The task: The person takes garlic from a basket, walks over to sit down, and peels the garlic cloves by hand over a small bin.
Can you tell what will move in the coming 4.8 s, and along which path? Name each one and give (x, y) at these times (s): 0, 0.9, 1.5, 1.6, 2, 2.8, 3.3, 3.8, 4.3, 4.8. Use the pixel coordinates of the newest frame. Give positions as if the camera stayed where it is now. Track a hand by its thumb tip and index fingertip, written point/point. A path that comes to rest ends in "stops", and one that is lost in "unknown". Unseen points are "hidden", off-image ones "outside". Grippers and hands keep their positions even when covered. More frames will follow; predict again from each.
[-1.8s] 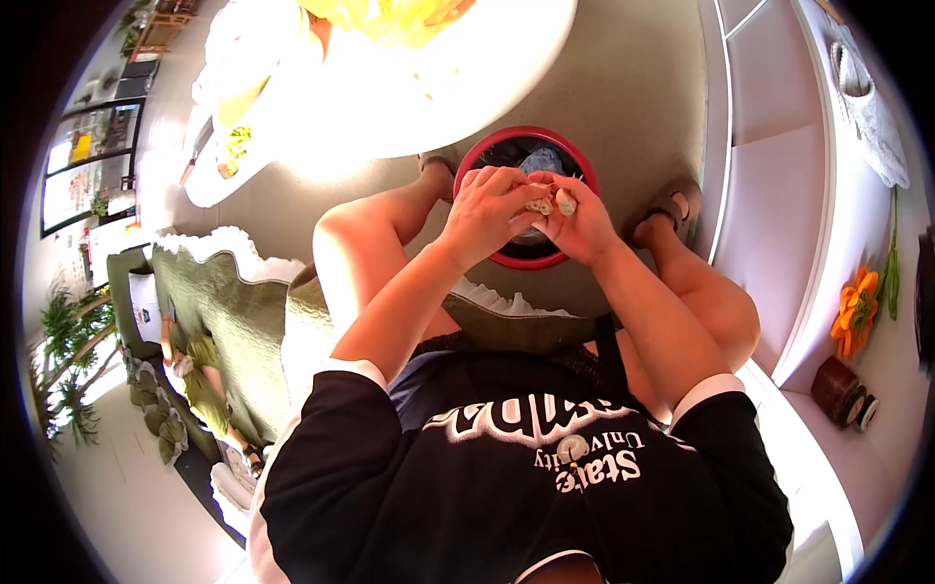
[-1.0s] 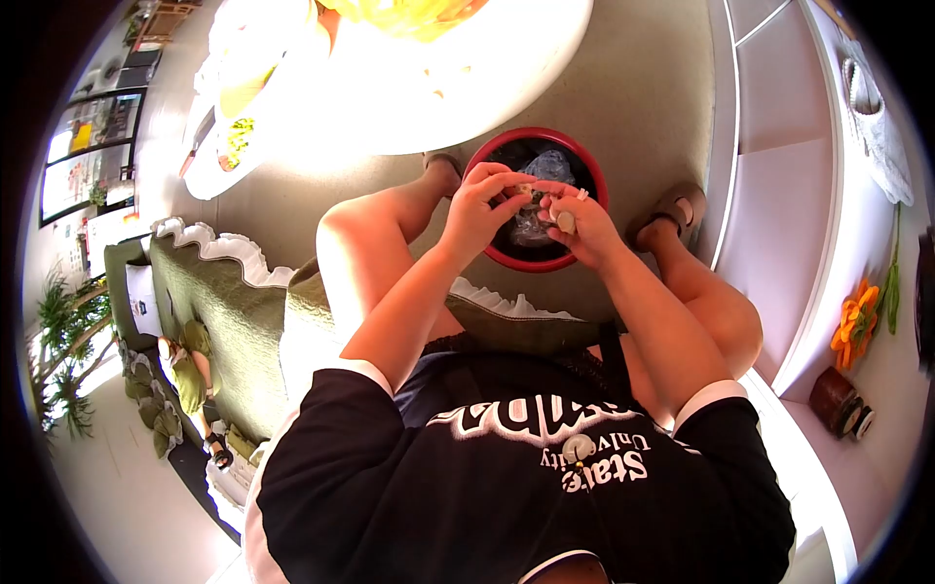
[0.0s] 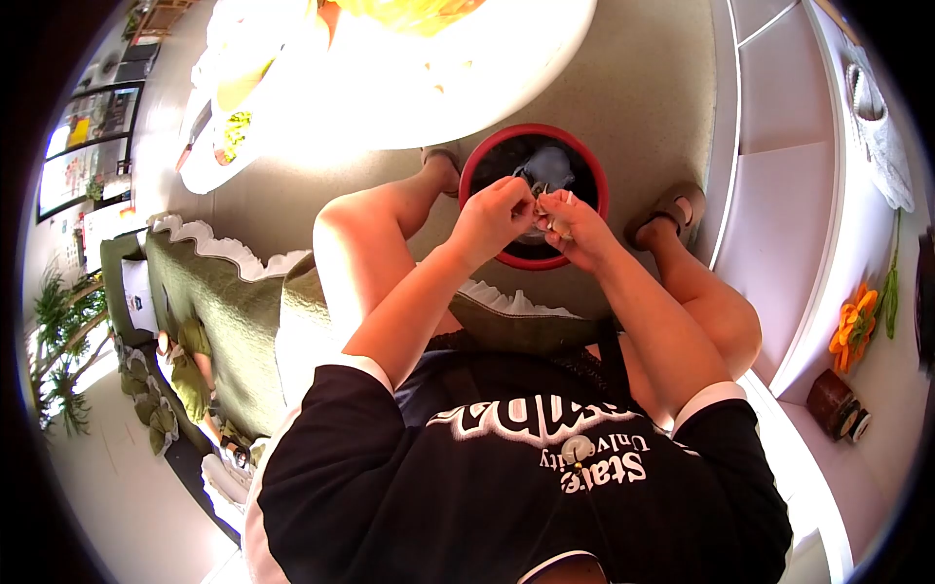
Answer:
handful of garlic cloves: (561, 228) (559, 225) (560, 224) (559, 219) (557, 206) (563, 223) (562, 209) (560, 210) (559, 226) (561, 228)
single garlic clove: (536, 203) (534, 197) (532, 201) (525, 196) (535, 197) (547, 188) (540, 197) stops
left hand: (529, 203)/(526, 198) (528, 199)/(522, 197) (520, 191)/(519, 197) (515, 190)/(513, 195) (524, 192)/(523, 201) (511, 199)/(504, 203) (534, 200)/(529, 194) (528, 199)/(524, 196) (518, 184)/(512, 182) (525, 191)/(524, 189)
right hand: (545, 194)/(548, 203) (546, 192)/(543, 196) (548, 190)/(545, 193) (545, 191)/(543, 188) (531, 204)/(530, 196) (553, 190)/(543, 185) (542, 206)/(536, 192) stops

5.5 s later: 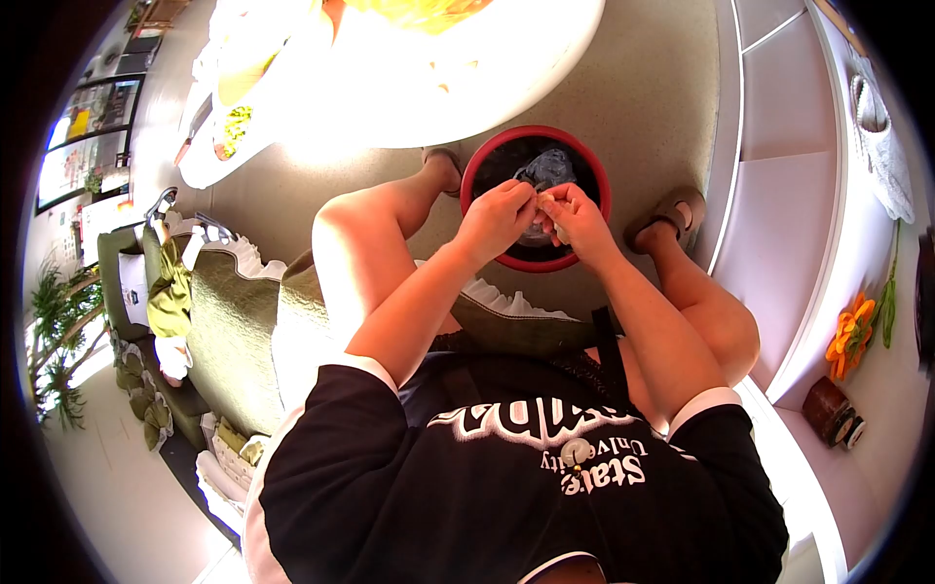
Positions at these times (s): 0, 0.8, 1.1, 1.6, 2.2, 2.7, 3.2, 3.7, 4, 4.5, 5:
handful of garlic cloves: (562, 232) (562, 229) (569, 228) (567, 230) (570, 226) (568, 227) (570, 206) (566, 206) (574, 212) (576, 215) (569, 205)
single garlic clove: (544, 199) (545, 202) (548, 200) (542, 202) (548, 193) (545, 195) (546, 201) (542, 203) (462, 81) stops
single garlic clove: hidden hidden hidden hidden hidden hidden hidden hidden (563, 197) (558, 190) (540, 199)
left hand: (532, 203)/(528, 203) (532, 203)/(527, 203) (523, 192)/(519, 192) (512, 196)/(512, 193) (532, 195)/(527, 188) (535, 198)/(532, 189) (541, 203)/(535, 193) (543, 198)/(538, 199) (478, 113)/(464, 106) (520, 169)/(516, 163) (531, 195)/(526, 198)
right hand: (546, 198)/(544, 200) (548, 196)/(544, 197) (552, 194)/(548, 193) (549, 201)/(543, 191) (556, 195)/(550, 181) (550, 199)/(547, 184) (544, 211)/(547, 195) (543, 211)/(544, 196) (573, 190)/(562, 178) (570, 182)/(564, 180) (546, 199)/(546, 193)

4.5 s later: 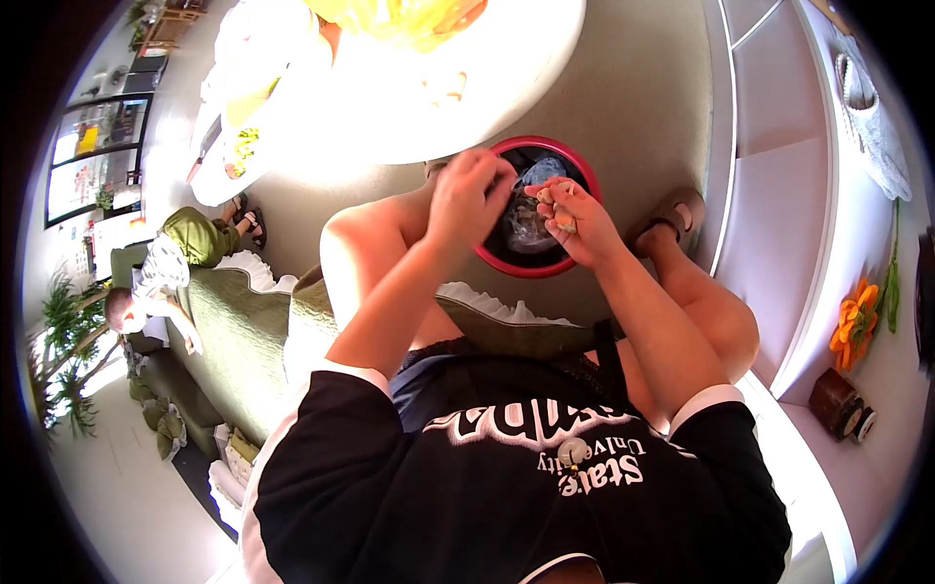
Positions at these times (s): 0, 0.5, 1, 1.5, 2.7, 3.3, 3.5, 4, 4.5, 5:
single garlic clove: (545, 196) (528, 206) (529, 204) (532, 207) (534, 213) (534, 209) stops
left hand: (506, 178)/(503, 172) (520, 202)/(516, 205) (516, 197)/(517, 209) (521, 203)/(515, 210) (526, 212)/(524, 218) (523, 206)/(521, 212) (524, 206)/(522, 209) (516, 201)/(513, 202) (527, 213)/(527, 208) (526, 206)/(522, 212)
right hand: (556, 188)/(550, 186) (534, 205)/(534, 200) (538, 201)/(531, 196) (530, 214)/(530, 200) (535, 221)/(538, 208) (534, 216)/(538, 205) (535, 214)/(537, 206) (551, 192)/(544, 189) (543, 199)/(540, 196) (541, 201)/(538, 195)

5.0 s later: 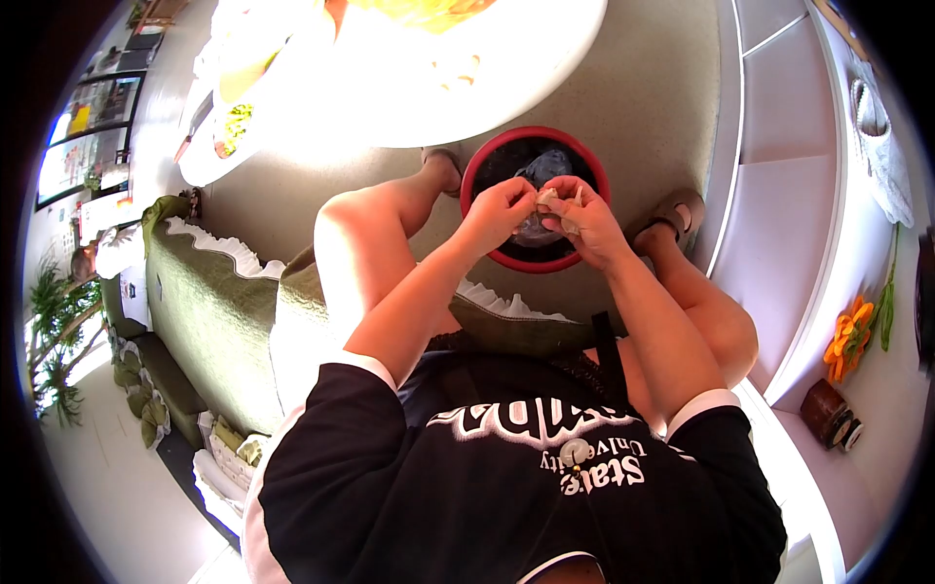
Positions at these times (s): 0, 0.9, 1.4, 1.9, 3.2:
left hand: (535, 199)/(531, 205) (543, 216)/(540, 200) (543, 219)/(547, 199) (550, 208)/(551, 200) (529, 191)/(529, 190)
right hand: (553, 196)/(549, 189) (577, 184)/(560, 185) (558, 187)/(544, 212) (569, 182)/(548, 220) (565, 184)/(548, 190)

